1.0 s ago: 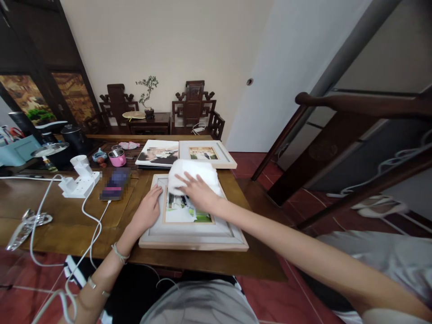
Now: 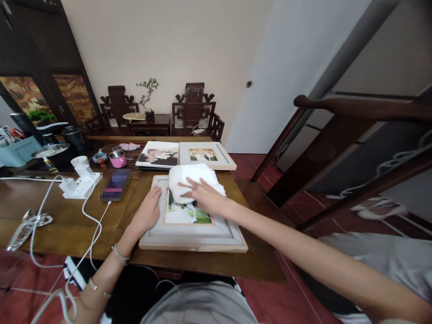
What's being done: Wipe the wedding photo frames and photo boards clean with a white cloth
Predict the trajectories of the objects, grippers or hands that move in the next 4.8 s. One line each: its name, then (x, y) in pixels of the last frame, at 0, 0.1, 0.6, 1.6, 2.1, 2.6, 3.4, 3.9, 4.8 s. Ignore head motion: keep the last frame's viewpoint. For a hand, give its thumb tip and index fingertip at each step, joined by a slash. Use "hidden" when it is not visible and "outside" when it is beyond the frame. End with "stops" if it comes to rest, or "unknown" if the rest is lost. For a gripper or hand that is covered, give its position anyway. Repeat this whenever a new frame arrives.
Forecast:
white fluffy cloth: (194, 182) (199, 172) (222, 221) (188, 205) (189, 180) (189, 211) (202, 183) (207, 170) (218, 169)
right hand: (204, 198)/(180, 197) (206, 187)/(186, 187) (219, 245)/(210, 251) (189, 229)/(174, 226) (185, 200)/(177, 198) (209, 207)/(182, 209) unknown

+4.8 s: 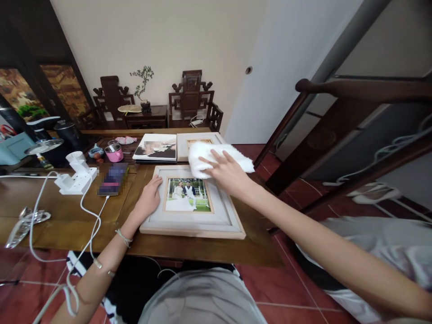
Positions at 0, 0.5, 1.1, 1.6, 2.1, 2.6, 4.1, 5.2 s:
white fluffy cloth: (216, 159) (226, 208) (228, 206) (187, 208) (210, 213) (225, 212) (210, 164) (233, 192)
right hand: (220, 174)/(201, 173) (241, 230)/(208, 228) (236, 227)/(209, 226) (188, 234)/(174, 231) (212, 240)/(195, 242) (227, 237)/(211, 244) (217, 180)/(201, 174) (240, 204)/(221, 212)

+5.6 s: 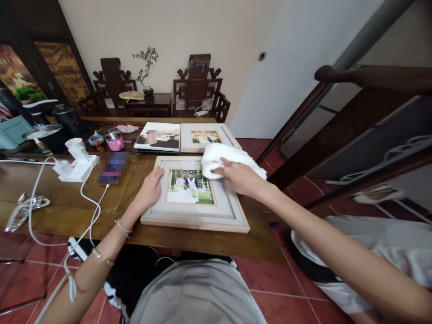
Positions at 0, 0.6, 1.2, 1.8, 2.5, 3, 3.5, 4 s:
white fluffy cloth: (228, 162) (235, 189) (234, 183) (221, 164) (221, 156) (213, 193) (210, 162) (201, 172)
right hand: (232, 178)/(212, 173) (245, 206)/(218, 206) (236, 201)/(213, 201) (216, 180)/(200, 175) (217, 173)/(202, 164) (223, 211)/(192, 206) (210, 179)/(190, 172) (206, 188)/(182, 181)

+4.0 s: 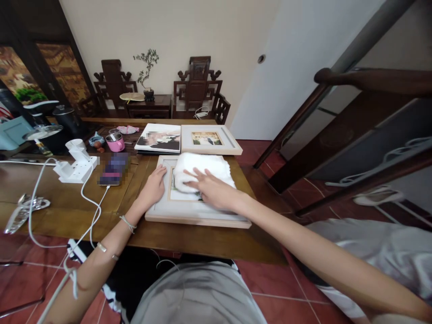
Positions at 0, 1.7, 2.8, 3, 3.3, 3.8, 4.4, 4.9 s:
white fluffy cloth: (202, 174) (205, 199) (214, 206) (205, 206) (262, 220) (247, 185) (260, 206) (235, 162)
right hand: (207, 190)/(182, 182) (213, 216)/(195, 227) (212, 234)/(194, 231) (204, 238)/(188, 233) (255, 248)/(234, 243) (256, 206)/(227, 201) (268, 232)/(232, 220) (235, 175)/(215, 169)

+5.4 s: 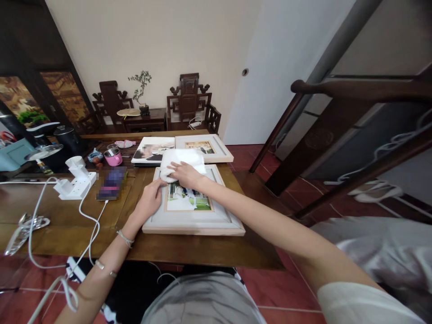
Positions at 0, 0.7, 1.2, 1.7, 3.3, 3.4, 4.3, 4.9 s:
white fluffy cloth: (182, 165) (233, 180) (225, 171) (238, 212) (205, 192) (201, 204) (188, 208) (184, 174)
left hand: (160, 190)/(169, 185) (158, 192)/(162, 177) (160, 191)/(166, 180) (163, 189)/(165, 181) (165, 189)/(166, 181) (164, 189)/(167, 181) (162, 189)/(167, 180) (162, 183)/(165, 176)
right hand: (181, 179)/(170, 178) (232, 192)/(221, 201) (229, 186)/(209, 184) (245, 232)/(223, 239) (204, 209)/(184, 209) (202, 224)/(186, 229) (193, 228)/(181, 237) (181, 192)/(167, 189)

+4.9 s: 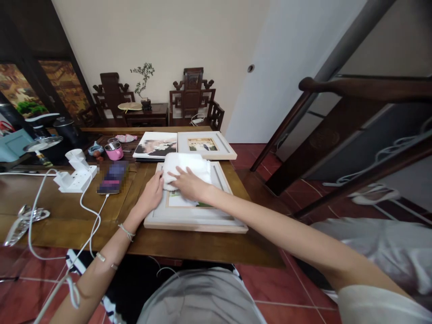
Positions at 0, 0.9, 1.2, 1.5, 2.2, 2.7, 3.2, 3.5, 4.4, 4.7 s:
white fluffy cloth: (186, 170) (185, 202) (184, 205) (195, 205) (188, 206) (259, 202) (237, 171) (255, 202) (187, 161) (230, 161)
left hand: (164, 179)/(167, 171) (163, 176)/(167, 174) (162, 185)/(166, 175) (160, 185)/(166, 175) stops
right hand: (183, 188)/(168, 185) (190, 222)/(179, 230) (193, 224)/(178, 234) (201, 225)/(187, 231) (189, 227)/(177, 230) (261, 226)/(242, 230) (232, 184)/(220, 189) (251, 220)/(233, 226) (181, 174)/(175, 173) (223, 172)/(216, 175)

